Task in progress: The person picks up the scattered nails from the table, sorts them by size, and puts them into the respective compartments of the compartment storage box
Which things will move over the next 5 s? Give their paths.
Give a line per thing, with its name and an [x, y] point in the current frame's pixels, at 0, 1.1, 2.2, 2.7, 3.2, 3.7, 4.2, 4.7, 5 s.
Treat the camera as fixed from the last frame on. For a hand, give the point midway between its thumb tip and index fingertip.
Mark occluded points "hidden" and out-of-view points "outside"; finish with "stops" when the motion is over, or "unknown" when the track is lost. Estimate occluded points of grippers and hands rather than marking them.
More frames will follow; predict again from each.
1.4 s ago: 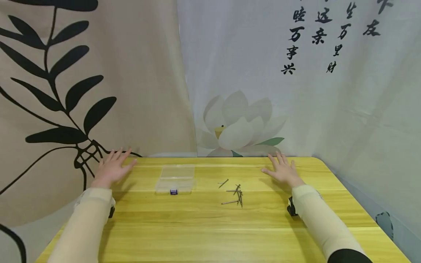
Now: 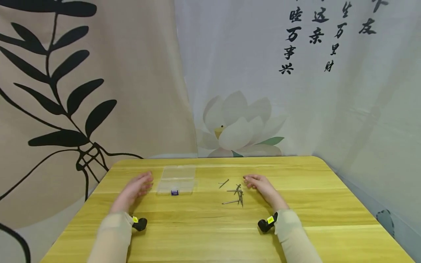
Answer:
long metal nail: [233, 191] [233, 191] [233, 191] [233, 190] [233, 190] [236, 190] [239, 181] [241, 178] [242, 176]
long metal nail: [241, 199] [241, 199] [241, 199] [241, 199] [241, 199] [241, 199] [239, 188] [240, 183] [238, 178]
left hand: [147, 175] [157, 182] stops
right hand: [241, 177] [238, 184] [236, 188] [235, 190] [236, 189] [237, 187] [241, 180] [243, 177] [243, 176]

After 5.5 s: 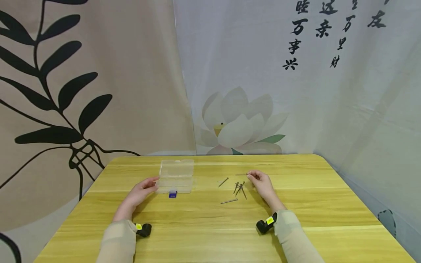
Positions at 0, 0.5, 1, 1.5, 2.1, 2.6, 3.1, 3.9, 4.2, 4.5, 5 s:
long metal nail: [242, 175] [242, 175] [241, 168] [238, 160] [221, 160] [206, 162] [195, 162] [185, 176] [186, 179] [185, 181] [185, 183]
right hand: [243, 175] [244, 174] [243, 167] [239, 159] [222, 159] [207, 161] [197, 161] [187, 173] [186, 175] [186, 175] [213, 175]

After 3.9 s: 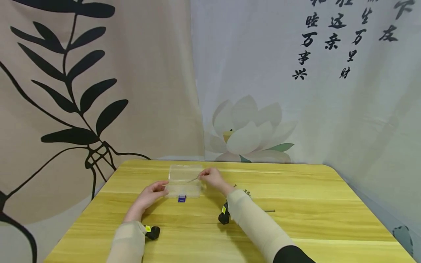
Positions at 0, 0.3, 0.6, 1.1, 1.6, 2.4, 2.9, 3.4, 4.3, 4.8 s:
long metal nail: [268, 211] [268, 211] [268, 211] [268, 211] [268, 211] [267, 211] [267, 211] [265, 206] [267, 192] [267, 192]
right hand: [195, 177] [194, 180] [194, 180] [221, 180] [261, 193] [271, 211] [270, 211] [270, 207] [271, 195] [270, 194]

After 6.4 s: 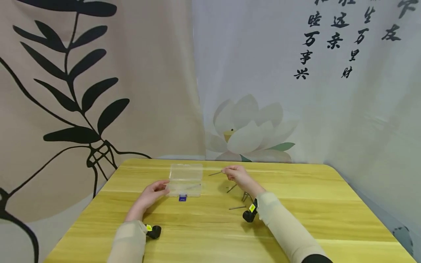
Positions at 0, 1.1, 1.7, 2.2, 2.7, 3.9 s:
long metal nail: [216, 173] [194, 182] [192, 186] stops
right hand: [218, 171] [195, 178] [194, 182] [216, 176] [243, 182] [244, 193]

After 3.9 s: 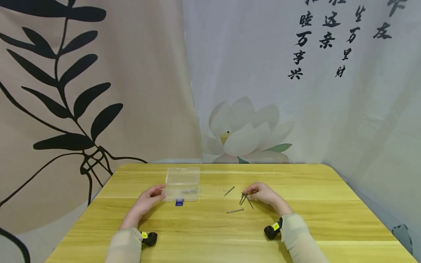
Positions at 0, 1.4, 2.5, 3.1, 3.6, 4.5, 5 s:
long metal nail: [250, 203] [247, 205] [241, 199] [243, 181] [242, 171] [220, 165] [198, 175]
right hand: [242, 195] [242, 197] [243, 195] [245, 181] [244, 171] [221, 164] [201, 174]

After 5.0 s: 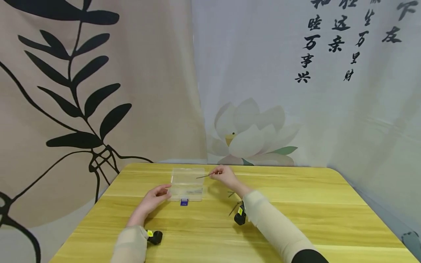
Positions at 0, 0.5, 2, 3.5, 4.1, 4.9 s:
long metal nail: [203, 176] [195, 185] stops
long metal nail: [248, 203] [248, 203] [248, 203] [248, 200] [248, 183] [250, 175]
right hand: [206, 176] [198, 183] [247, 192] [252, 197] [251, 182] [251, 171]

